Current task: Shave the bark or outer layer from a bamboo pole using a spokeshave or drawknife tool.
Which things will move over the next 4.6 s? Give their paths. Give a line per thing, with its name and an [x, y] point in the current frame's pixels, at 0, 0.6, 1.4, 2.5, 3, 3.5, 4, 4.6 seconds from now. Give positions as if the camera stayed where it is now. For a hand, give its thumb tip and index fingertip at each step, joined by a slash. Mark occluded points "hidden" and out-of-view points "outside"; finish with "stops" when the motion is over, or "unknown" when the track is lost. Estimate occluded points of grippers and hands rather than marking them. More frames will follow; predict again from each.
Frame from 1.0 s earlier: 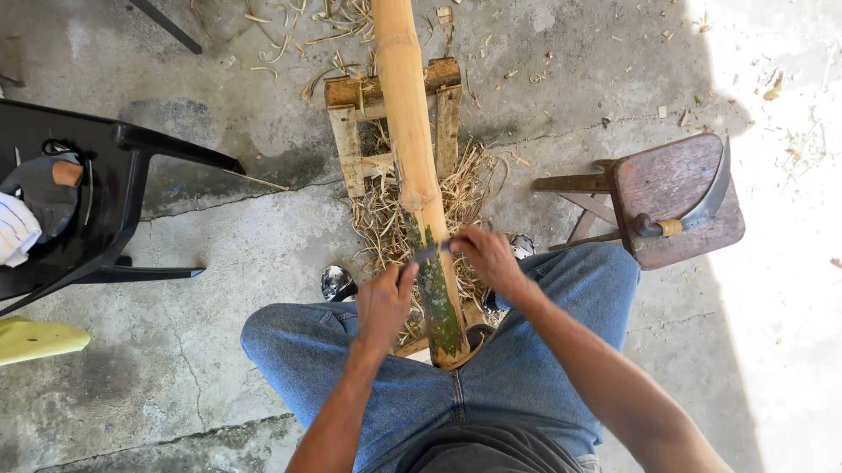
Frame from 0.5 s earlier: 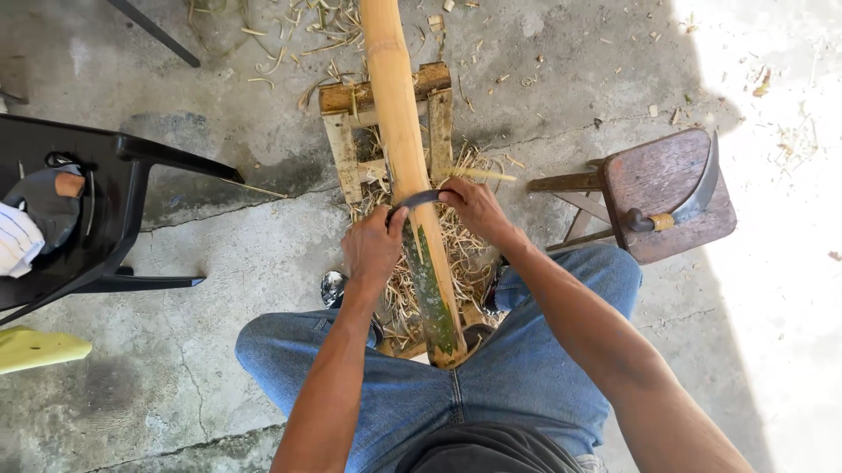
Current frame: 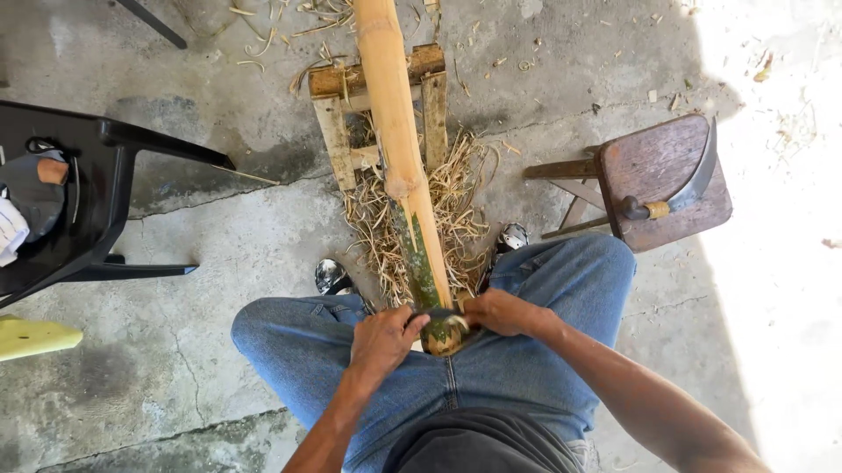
curved metal drawknife blade: [441, 314] [424, 240] [418, 215] [425, 306] [408, 196] [422, 235] [430, 285] [409, 208]
left hand: [424, 310]/[404, 321] [405, 253]/[386, 274] [400, 226]/[385, 242] [405, 311]/[387, 316] [390, 208]/[373, 218] [396, 244]/[393, 254] [404, 291]/[398, 295] [393, 219]/[384, 224]
right hand: [462, 305]/[469, 303] [449, 236]/[455, 244] [437, 216]/[450, 219] [451, 305]/[468, 308] [431, 196]/[447, 201] [447, 238]/[459, 247] [455, 297]/[470, 301] [436, 214]/[452, 220]

